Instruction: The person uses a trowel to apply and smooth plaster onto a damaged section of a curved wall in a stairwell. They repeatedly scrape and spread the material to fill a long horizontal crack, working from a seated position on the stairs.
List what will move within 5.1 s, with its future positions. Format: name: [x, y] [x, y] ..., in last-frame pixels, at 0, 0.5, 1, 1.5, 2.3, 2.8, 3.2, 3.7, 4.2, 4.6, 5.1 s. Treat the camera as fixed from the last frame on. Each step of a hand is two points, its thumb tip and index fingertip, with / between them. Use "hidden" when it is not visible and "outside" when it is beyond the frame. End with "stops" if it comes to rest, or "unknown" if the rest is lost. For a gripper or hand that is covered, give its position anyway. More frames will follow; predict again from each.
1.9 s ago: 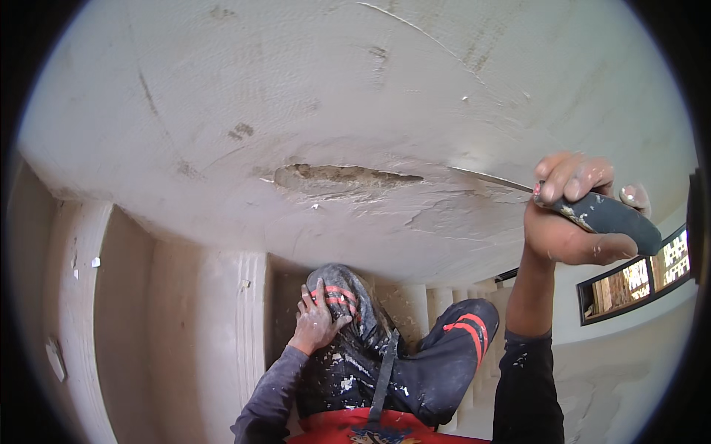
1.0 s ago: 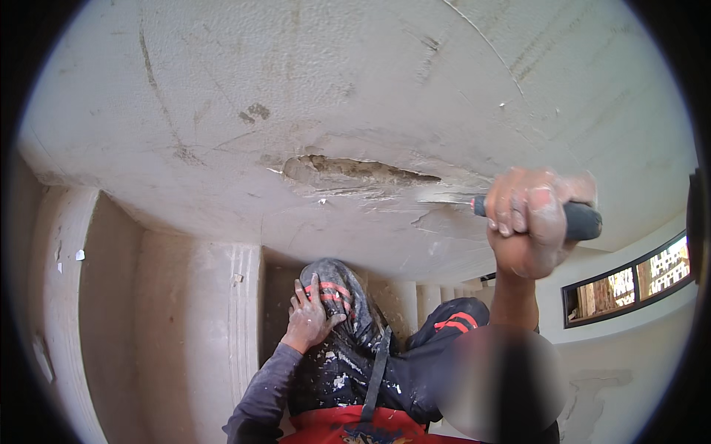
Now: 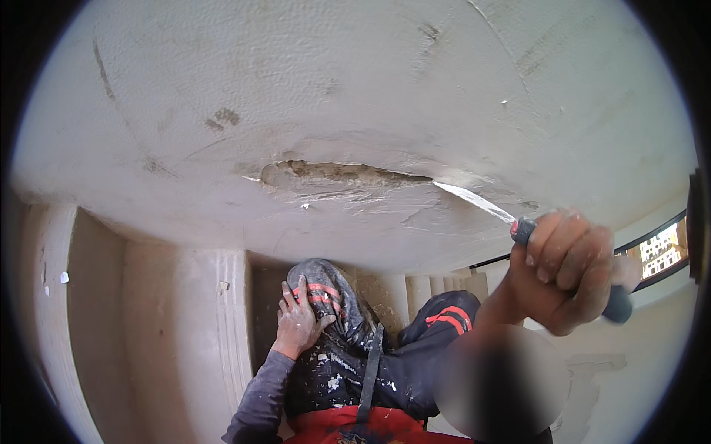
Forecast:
putty knife with black and red handle: [522, 231] [517, 247] [528, 239] [533, 239] [508, 230] [516, 236] [495, 234] [492, 231] [480, 223] [497, 234] [544, 261]
right hand: [600, 278]/[591, 303] [582, 259]/[574, 277] [590, 253]/[580, 277] [589, 258]/[588, 280] [576, 250]/[559, 270] [542, 240]/[543, 248] [569, 260]/[566, 277] [551, 248]/[546, 270] [559, 243]/[554, 265] [562, 253]/[549, 269] [530, 250]/[535, 263]

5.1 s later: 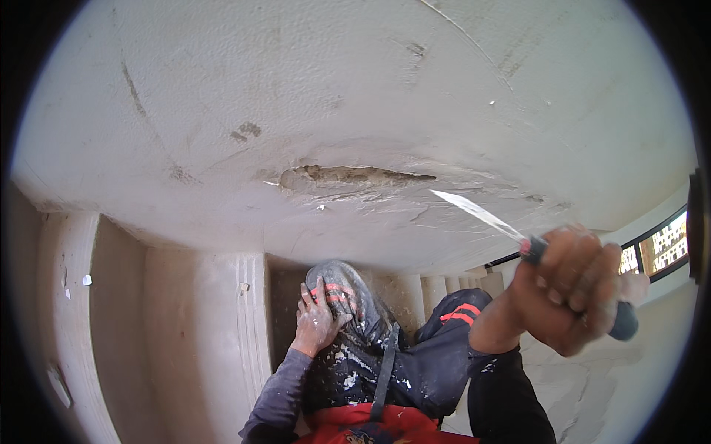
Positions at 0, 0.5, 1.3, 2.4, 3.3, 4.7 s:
putty knife with black and red handle: [533, 249] [483, 236] [483, 233] [469, 249] [409, 229] [397, 226]
right hand: [519, 239]/[526, 251] [510, 242]/[529, 248] [533, 284]/[543, 261] [503, 278]/[518, 273] [426, 229]/[456, 236] [432, 225]/[457, 245]

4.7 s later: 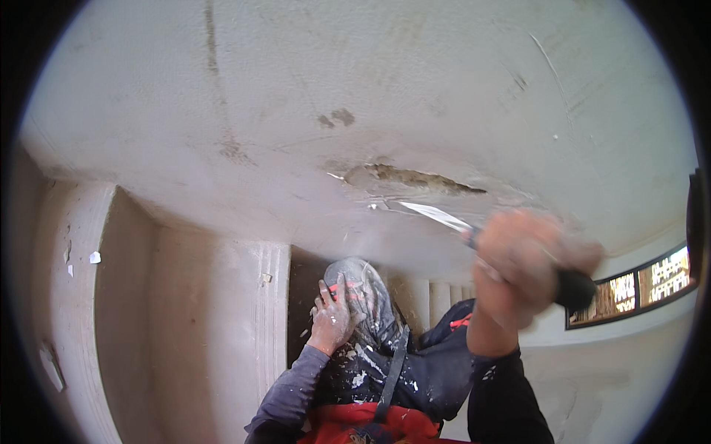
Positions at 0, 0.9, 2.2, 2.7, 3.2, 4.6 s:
putty knife with black and red handle: [473, 236] [427, 219] [461, 240] [476, 240] [471, 244] [515, 242]
right hand: [507, 240]/[521, 260] [409, 212]/[412, 223] [471, 257]/[488, 270] [498, 250]/[516, 256] [506, 249]/[504, 265] [514, 253]/[526, 259]

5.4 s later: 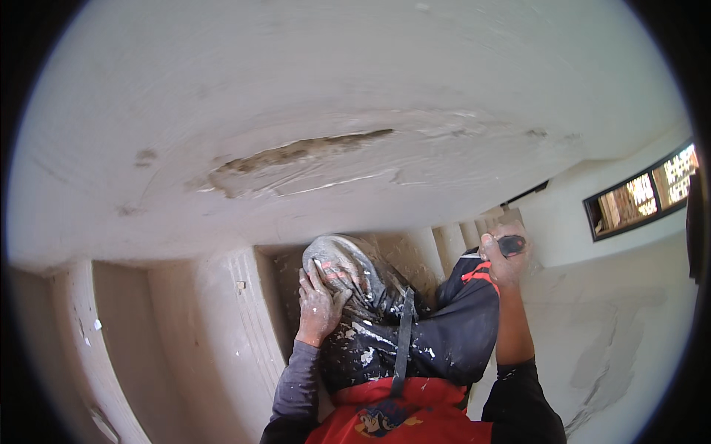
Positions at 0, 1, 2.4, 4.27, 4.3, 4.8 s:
putty knife with black and red handle: [507, 243] [486, 281] [582, 186] [487, 160] [491, 159] [465, 179]
left hand: [348, 293]/[305, 264] [387, 290]/[364, 252] [368, 276]/[349, 250] [359, 275]/[345, 252] stops
right hand: [481, 239]/[491, 240] [473, 275]/[481, 280] [583, 192]/[591, 204] [449, 202]/[462, 193] [451, 197]/[464, 187] [435, 222]/[454, 212]

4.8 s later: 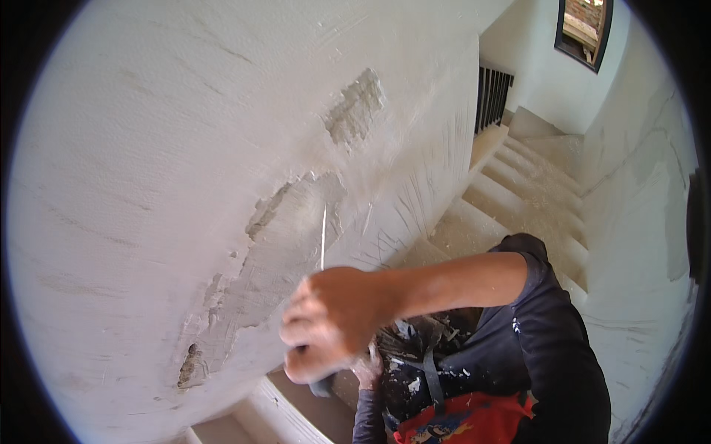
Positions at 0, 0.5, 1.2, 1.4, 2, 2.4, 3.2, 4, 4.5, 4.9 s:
putty knife with black and red handle: [322, 266] [318, 252] [327, 240] [342, 220] [348, 225] [342, 225] [342, 193] [366, 158] [375, 162] [375, 168]
right hand: [305, 345]/[303, 337] [296, 344]/[293, 335] [300, 335]/[294, 329] [307, 311]/[301, 300] [317, 250]/[335, 237] [344, 216]/[372, 197] [367, 198]/[401, 182] [397, 119]/[405, 134] [339, 173]/[355, 170] [339, 172]/[358, 169]

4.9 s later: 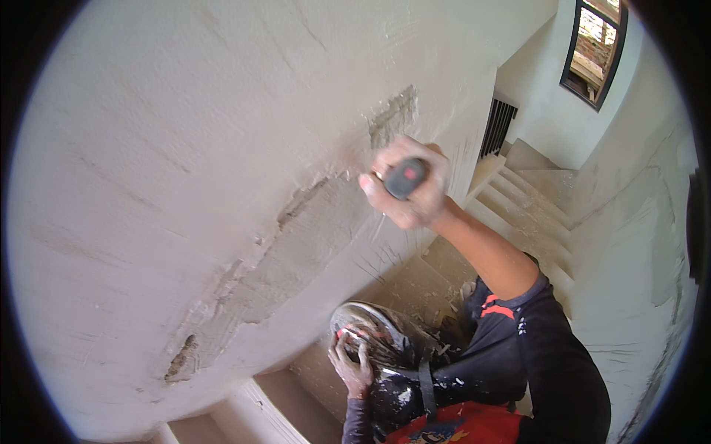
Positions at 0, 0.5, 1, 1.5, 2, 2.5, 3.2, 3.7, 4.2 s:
putty knife with black and red handle: [404, 179] [386, 319] [382, 303] [371, 314] [330, 286] [317, 293] [290, 290] [313, 300] [330, 294]
left hand: [365, 344]/[346, 334] [377, 353]/[376, 334] [382, 321]/[373, 314] [368, 325]/[362, 312] [321, 292]/[328, 293] [306, 290]/[312, 294] [282, 300]/[283, 309] [303, 302]/[305, 304] [315, 295]/[324, 299]
right hand: [369, 178]/[389, 177] [373, 376]/[379, 371] [400, 362]/[404, 319] [380, 346]/[367, 320] [338, 302]/[328, 300] [324, 306]/[312, 306] [297, 322]/[276, 314] [322, 318]/[307, 312] [334, 309]/[334, 308]

